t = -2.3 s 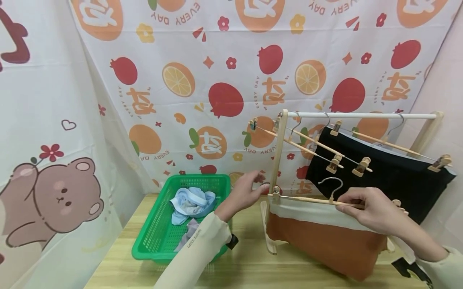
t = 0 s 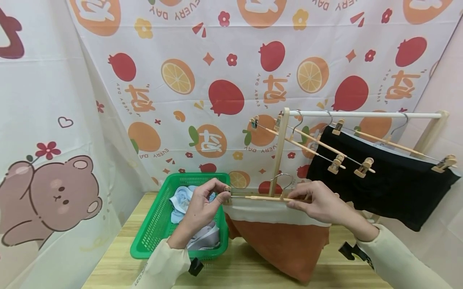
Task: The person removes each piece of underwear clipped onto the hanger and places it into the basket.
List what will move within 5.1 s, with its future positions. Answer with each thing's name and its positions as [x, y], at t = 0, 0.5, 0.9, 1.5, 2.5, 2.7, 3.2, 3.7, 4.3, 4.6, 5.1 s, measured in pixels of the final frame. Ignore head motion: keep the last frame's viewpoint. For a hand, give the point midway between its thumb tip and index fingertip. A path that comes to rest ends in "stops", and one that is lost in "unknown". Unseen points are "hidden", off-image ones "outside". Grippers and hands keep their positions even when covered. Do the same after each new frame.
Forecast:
rust-brown underwear with cream waistband: [279, 237] [280, 239] [281, 240] [303, 257] [303, 256] [303, 255] [302, 255] [303, 256] [302, 256] [303, 253] [303, 252]
wooden clip hanger: [281, 198] [280, 199] [280, 200] [279, 200] [279, 196] [278, 196] [275, 198] [274, 199] stops
left hand: [218, 194] [216, 194] [216, 195] [216, 194] [242, 192] [249, 198] [252, 203] stops
right hand: [275, 207] [274, 208] [273, 209] [273, 208] [273, 204] [272, 204] [269, 205] [268, 207] [269, 205] [279, 196] [298, 195]

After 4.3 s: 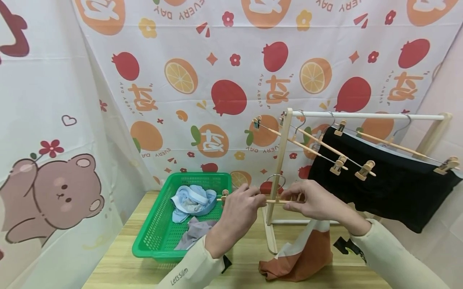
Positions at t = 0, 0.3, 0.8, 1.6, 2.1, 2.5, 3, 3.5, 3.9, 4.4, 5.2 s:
right hand: [271, 205] [281, 196] [300, 195] [311, 201] [310, 201] [310, 202] [310, 202] [307, 197] [298, 190] [276, 195] [267, 204]

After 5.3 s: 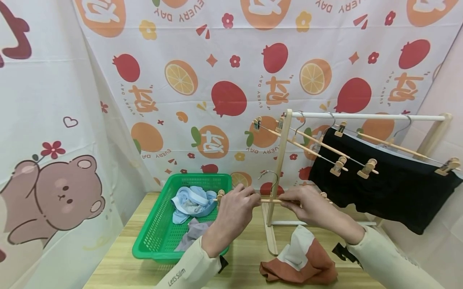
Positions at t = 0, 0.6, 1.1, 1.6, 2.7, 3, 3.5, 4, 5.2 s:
wooden clip hanger: [272, 201] [279, 196] [296, 195] [316, 197] [344, 202] [349, 203] [352, 204] [352, 204] [336, 203]
left hand: [249, 203] [258, 205] [270, 239] [275, 253] [291, 269] [291, 267] [284, 270] [283, 269] unknown
right hand: [268, 205] [274, 200] [290, 198] [312, 202] [340, 209] [346, 209] [349, 209] [348, 211] [333, 209]

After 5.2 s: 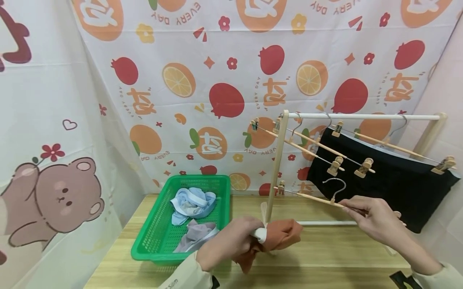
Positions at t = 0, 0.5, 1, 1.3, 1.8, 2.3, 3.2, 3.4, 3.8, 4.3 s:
rust-brown underwear with cream waistband: hidden [239, 222] [200, 212] [183, 213] [176, 222] [175, 228] stops
wooden clip hanger: [333, 202] [317, 200] [302, 199] [296, 199] [290, 199] [290, 200] [290, 199] [296, 199] [310, 200] [325, 202]
right hand: [330, 209] [313, 207] [299, 205] [290, 204] [285, 204] [284, 206] [285, 205] [292, 204] [305, 206] [321, 208]

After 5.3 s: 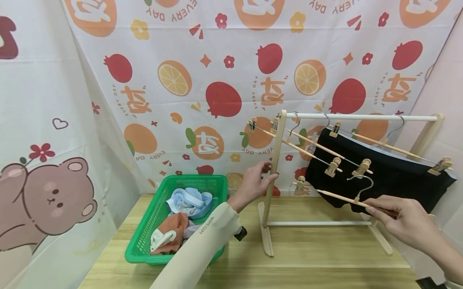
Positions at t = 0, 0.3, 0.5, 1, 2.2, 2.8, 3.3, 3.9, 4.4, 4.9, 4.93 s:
wooden clip hanger: [357, 201] [366, 199] [372, 198] [383, 192] [374, 156] [364, 138] [356, 138] [350, 142] [346, 144] stops
right hand: [356, 209] [368, 206] [373, 206] [385, 199] [376, 161] [365, 143] [354, 142] [346, 147] [343, 150] [353, 145] [354, 144]

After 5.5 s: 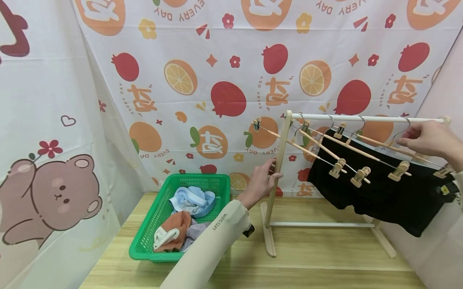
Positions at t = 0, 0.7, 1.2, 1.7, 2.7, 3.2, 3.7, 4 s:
black underwear with grey waistband: [381, 185] [379, 184] [379, 184] [388, 188] [394, 189] [397, 204] [396, 224] [395, 230]
wooden clip hanger: [390, 147] [389, 147] [388, 146] [391, 146] [403, 143] [411, 161] [412, 185] [414, 194]

